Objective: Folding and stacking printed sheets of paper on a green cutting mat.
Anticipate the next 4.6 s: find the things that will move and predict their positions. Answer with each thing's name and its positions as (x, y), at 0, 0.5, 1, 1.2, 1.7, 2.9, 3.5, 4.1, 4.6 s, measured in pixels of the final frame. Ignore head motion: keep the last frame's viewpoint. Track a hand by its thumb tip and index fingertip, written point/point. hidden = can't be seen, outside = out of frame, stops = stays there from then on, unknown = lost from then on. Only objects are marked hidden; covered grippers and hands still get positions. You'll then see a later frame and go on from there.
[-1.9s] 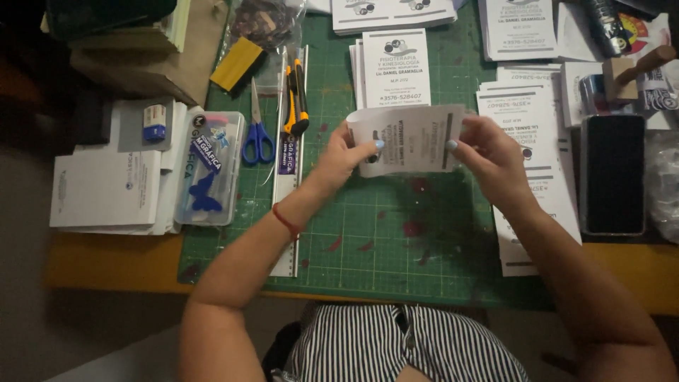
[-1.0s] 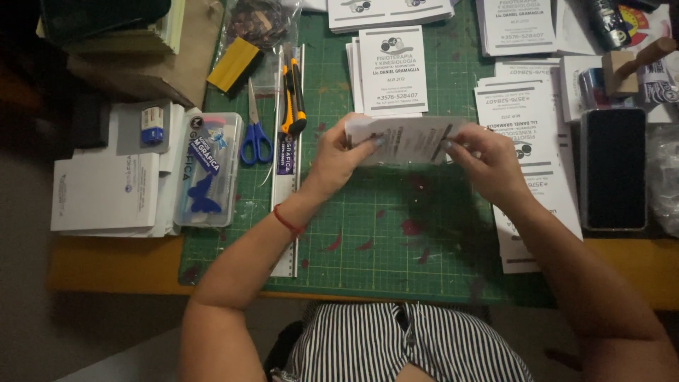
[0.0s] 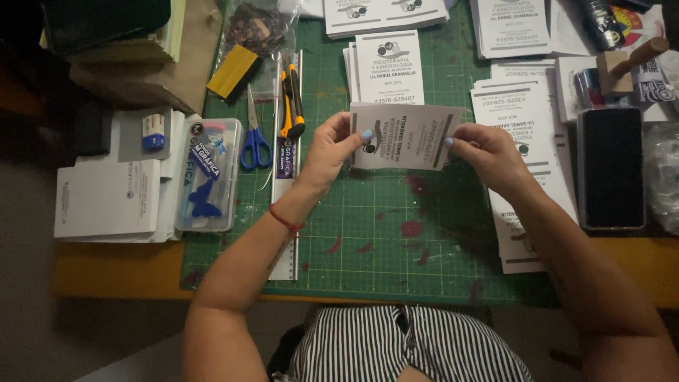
printed white paper sheet: (404, 137) (404, 137) (403, 138) (402, 140) (407, 140) (434, 250) (450, 226) (437, 190) (421, 106)
left hand: (372, 136)/(369, 123) (374, 134)/(369, 126) (376, 134)/(369, 126) (375, 134)/(368, 126) (375, 135)/(370, 126) (413, 196)/(413, 198) (403, 182)/(405, 184) (388, 159)/(386, 174) (373, 141)/(378, 161)
right hand: (450, 143)/(440, 146) (450, 144)/(439, 145) (448, 145)/(438, 146) (448, 144)/(438, 147) (451, 137)/(445, 147) (409, 185)/(416, 198) (442, 153)/(447, 185) (465, 146)/(457, 168) (445, 92)/(439, 101)

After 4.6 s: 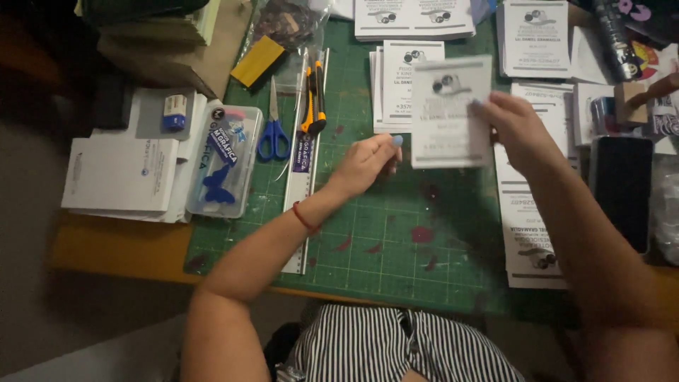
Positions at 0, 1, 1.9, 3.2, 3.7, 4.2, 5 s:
printed white paper sheet: (451, 112) (401, 73) stops
printed white paper sheet: (533, 186) (533, 186) (533, 186) hidden (429, 185) (424, 182) (427, 150)
left hand: (398, 142)/(399, 163) (405, 146)/(403, 168) (404, 147)/(403, 168) (400, 142)/(419, 183) (411, 156)/(415, 171) (385, 129)/(432, 156) (408, 145)/(402, 134)
right hand: (473, 103)/(465, 111) (540, 134)/(533, 106) (524, 142)/(519, 102) unknown

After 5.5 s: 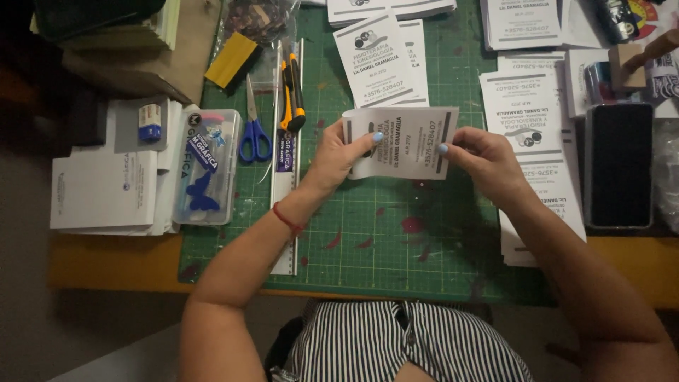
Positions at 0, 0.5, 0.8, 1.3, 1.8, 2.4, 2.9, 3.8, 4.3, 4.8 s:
printed white paper sheet: (403, 143) (408, 141) (409, 133) (409, 135) (409, 136) (410, 136) (412, 134) (428, 248) (424, 253) (431, 213)
left hand: (390, 134)/(380, 128) (388, 147)/(384, 132) (388, 143)/(386, 123) (380, 128)/(379, 119) (381, 129)/(379, 122) (384, 126)/(381, 119) (379, 124)/(379, 122) (411, 203)/(419, 207) (409, 204)/(417, 209) (395, 169)/(403, 174)
right hand: (444, 147)/(436, 150) (453, 141)/(450, 144) (453, 141)/(449, 144) (453, 134)/(448, 144) (454, 134)/(448, 145) (457, 134)/(448, 142) (462, 133)/(453, 138) (423, 199)/(417, 183) (413, 187)/(419, 201) (449, 155)/(450, 176)

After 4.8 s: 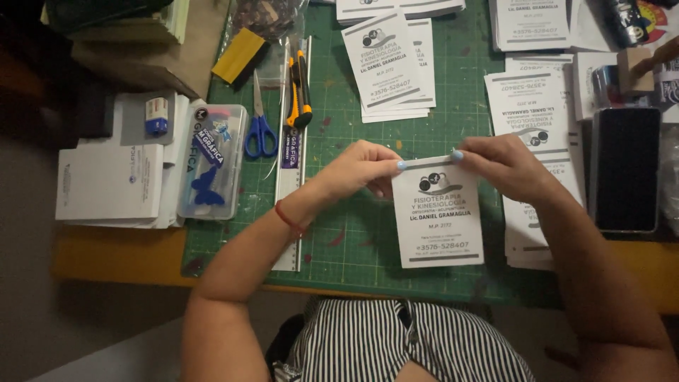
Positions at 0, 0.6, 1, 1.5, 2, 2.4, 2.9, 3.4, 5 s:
printed white paper sheet: (437, 212) (425, 188) (408, 86) (383, 65) (388, 67) (389, 63) (395, 66) stops
printed white paper sheet: (541, 157) (541, 157) (541, 157) (541, 157) (541, 157) (541, 157) (541, 157) (541, 157) (510, 165)
left hand: (402, 168)/(410, 174) (392, 144)/(392, 164) (372, 126)/(378, 145) (390, 148)/(384, 122) (390, 152)/(386, 120) (394, 154)/(389, 117) (397, 158)/(393, 118) (395, 158)/(390, 122) (372, 122)/(391, 141)
right hand: (457, 155)/(457, 176) (467, 137)/(468, 153) (435, 29)/(432, 42) (394, 35)/(384, 2) (408, 28)/(397, 4) (404, 37)/(400, 16) (532, 66)/(523, 43) (522, 113)/(519, 59) (652, 187)/(633, 171)

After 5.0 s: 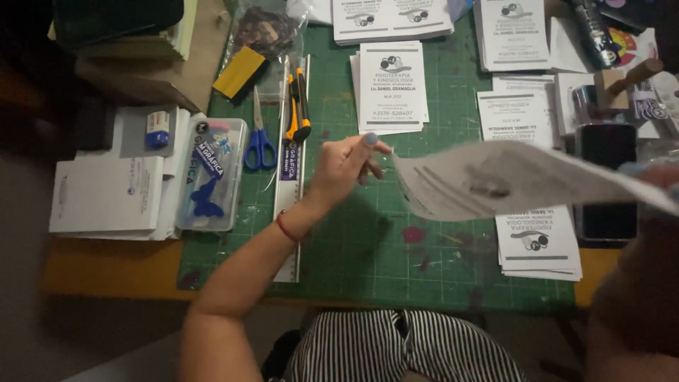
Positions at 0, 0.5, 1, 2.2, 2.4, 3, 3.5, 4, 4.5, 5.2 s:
printed white paper sheet: (504, 180) (454, 184) (420, 175) (415, 152) (414, 161) (420, 153) (416, 153) (414, 153) (426, 149) (427, 153)
left hand: (374, 139)/(391, 157) (398, 164)/(419, 153) (386, 160)/(404, 137) (387, 162)/(381, 119) (386, 164)/(384, 126) (392, 150)/(389, 133) (391, 146)/(383, 131) (389, 146)/(381, 130) (390, 144)/(386, 135) (380, 139)/(378, 143)
right hand: (637, 201)/(618, 185) (535, 151)/(539, 154) (466, 161)/(470, 154) (455, 159)/(455, 135) (451, 161)/(446, 161) (462, 150)/(451, 155) (458, 152)/(447, 157) (459, 154)/(446, 157) (471, 144)/(457, 147) (473, 146)/(473, 129)

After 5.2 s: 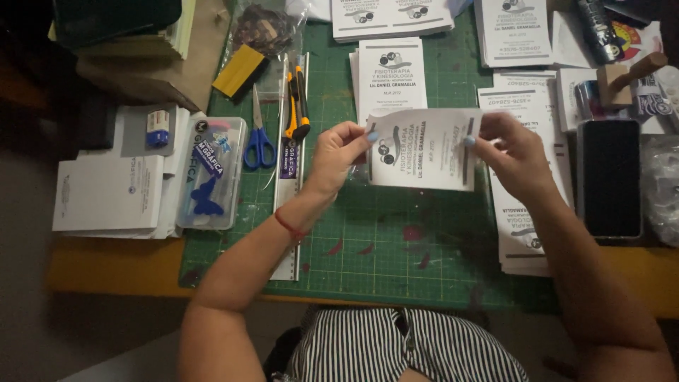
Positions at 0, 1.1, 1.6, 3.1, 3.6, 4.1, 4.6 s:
printed white paper sheet: (423, 150) (436, 255) (451, 210) (411, 113) (408, 66) (390, 84) (390, 84)
left hand: (377, 136)/(376, 140) (416, 209)/(417, 211) (406, 179)/(405, 182) (376, 132)/(380, 139) (387, 158)/(384, 157) (387, 161)/(387, 148) (390, 169)/(384, 125)
right hand: (471, 142)/(471, 126) (418, 191)/(424, 212) (467, 149)/(463, 182) (453, 152)/(448, 165) (434, 105)/(430, 117) (518, 92)/(511, 84) (512, 123)/(511, 80)

